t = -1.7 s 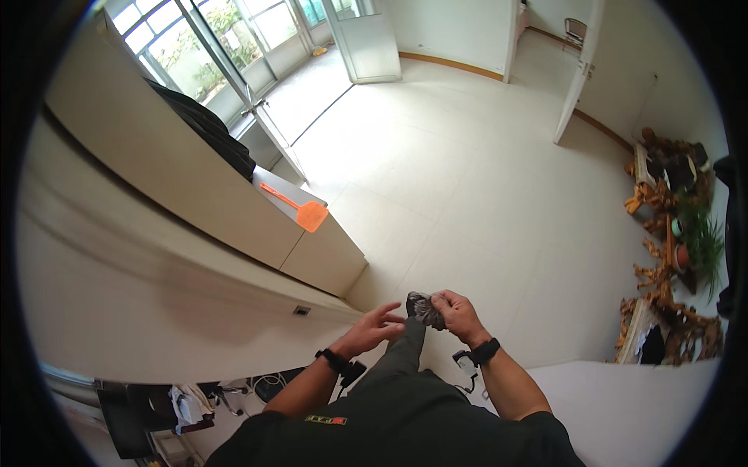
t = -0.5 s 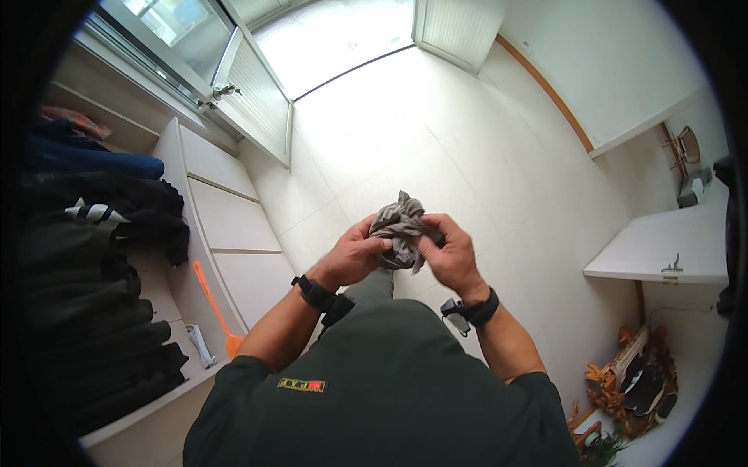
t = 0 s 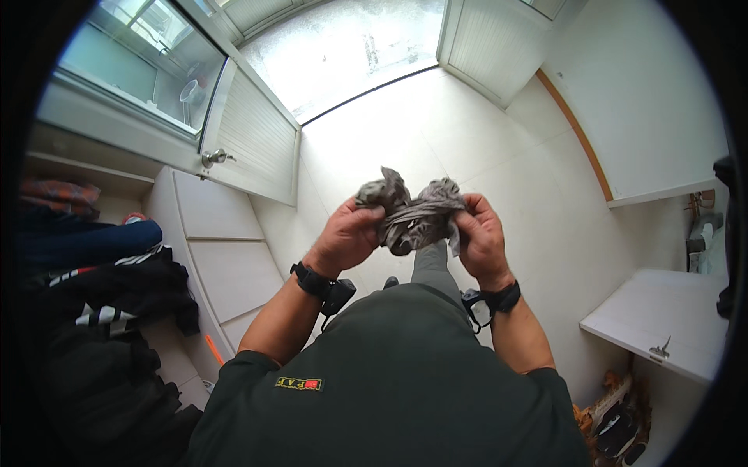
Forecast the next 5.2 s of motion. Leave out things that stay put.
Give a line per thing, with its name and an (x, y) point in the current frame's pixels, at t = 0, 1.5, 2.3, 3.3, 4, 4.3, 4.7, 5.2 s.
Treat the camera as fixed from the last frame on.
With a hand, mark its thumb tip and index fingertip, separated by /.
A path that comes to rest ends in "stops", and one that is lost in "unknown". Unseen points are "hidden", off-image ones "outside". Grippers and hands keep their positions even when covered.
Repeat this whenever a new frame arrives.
grey cloth rag: (411, 214) outside outside outside outside outside outside outside
left hand: (379, 210)/(393, 187) outside outside outside outside outside outside outside
right hand: (459, 210)/(455, 201) outside outside outside outside outside outside outside

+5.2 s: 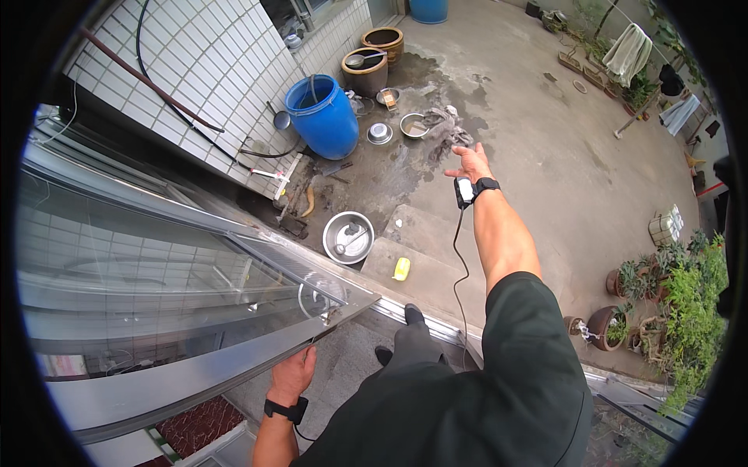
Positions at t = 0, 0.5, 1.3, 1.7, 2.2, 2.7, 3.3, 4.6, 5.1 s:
grey cloth rag: (444, 132) (414, 129) (414, 129) (414, 129) (414, 129) hidden hidden hidden hidden
metal-framed glass door: (187, 292) (179, 296) (314, 301) (394, 288) (438, 279) (395, 239) (395, 239) hidden hidden
left hand: (314, 351)/(311, 346) (312, 348)/(309, 342) (361, 409)/(363, 403) (328, 439)/(329, 440) outside outside outside unknown
right hand: (453, 154)/(479, 150) (425, 260)/(426, 252) (402, 402)/(414, 381) (457, 412)/(460, 408) (496, 414)/(497, 406) outside outside outside outside

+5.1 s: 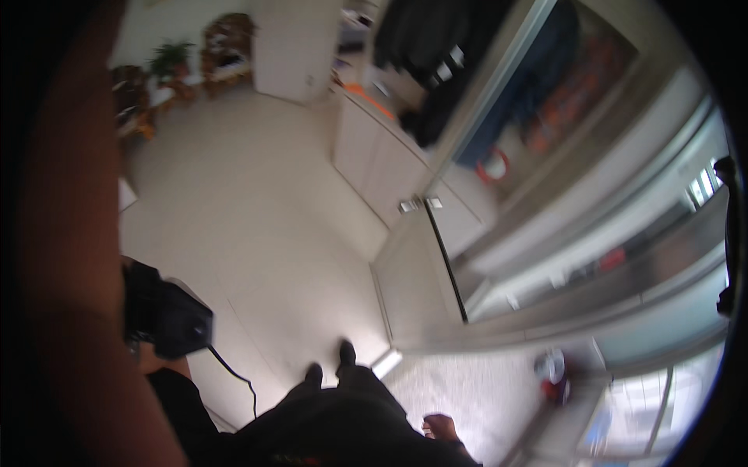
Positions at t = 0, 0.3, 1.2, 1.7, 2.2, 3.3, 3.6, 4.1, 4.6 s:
left hand: (328, 407)/(341, 305) (406, 322)/(451, 179) (229, 325)/(225, 332) (225, 203)/(225, 205) (206, 169)/(200, 172) (312, 51)/(310, 55) (332, 47)/(330, 50) (358, 35)/(356, 38) (345, 33)/(344, 35)
right hand: (425, 416)/(422, 421) (394, 432)/(393, 437) (374, 340)/(380, 344) (329, 246)/(334, 254) (316, 160)/(318, 161) (346, 64)/(344, 67) (367, 62)/(366, 66) (377, 68)/(378, 73) (400, 41)/(400, 42)

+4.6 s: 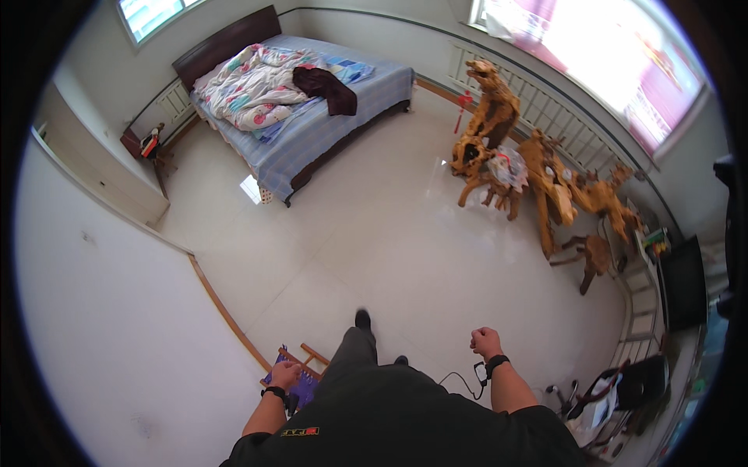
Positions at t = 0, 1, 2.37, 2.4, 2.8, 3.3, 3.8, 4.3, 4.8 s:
maroon garment: (326, 89) (326, 89) (372, 68) (372, 67) (412, 62) (510, 62) (502, 67) (485, 80) (485, 80)
left hand: (300, 365)/(301, 368) (309, 115)/(308, 119) (351, 48)/(358, 49) (353, 45)/(359, 46) (383, 41)/(388, 41) (392, 60)/(394, 61) (355, 80)/(355, 83) (316, 121)/(318, 124) (250, 138)/(239, 138)
right hand: (473, 334)/(471, 338) (442, 171)/(442, 176) (376, 53)/(377, 49) (377, 51)/(377, 47) (423, 27)/(420, 26) (514, 10)/(515, 8) (482, 18)/(484, 18) (385, 78)/(387, 82) (240, 119)/(237, 134)

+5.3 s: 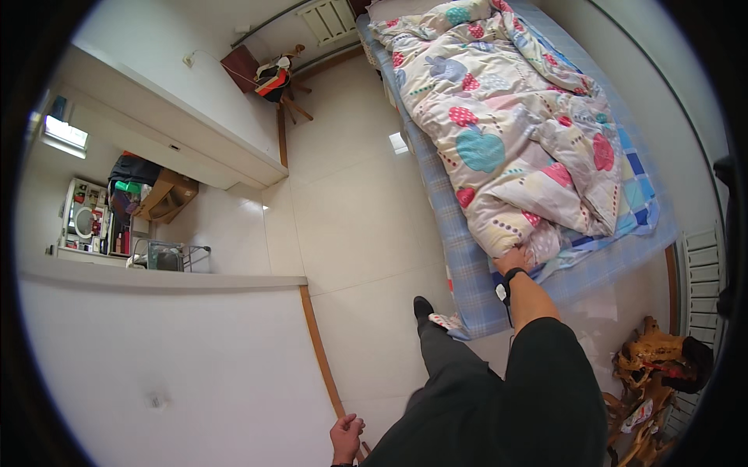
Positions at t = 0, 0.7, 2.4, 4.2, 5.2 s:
white quilt with colorful apple print: (508, 128) (584, 51) outside outside (366, 45)
left hand: (357, 418)/(355, 415) (346, 109)/(361, 122) unknown

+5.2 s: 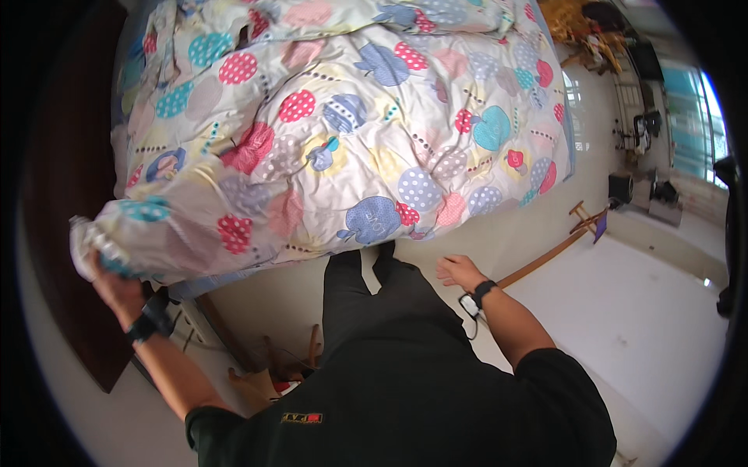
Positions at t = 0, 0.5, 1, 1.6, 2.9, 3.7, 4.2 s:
white quilt with colorful apple print: (339, 128) (425, 174) (548, 332) (308, 115) (233, 67) (262, 153) (275, 140)
right hand: (439, 260)/(437, 264) (458, 224)/(442, 209) (644, 246)/(640, 231) (586, 139)/(577, 135) outside (508, 174)/(510, 170) (487, 180)/(490, 178)

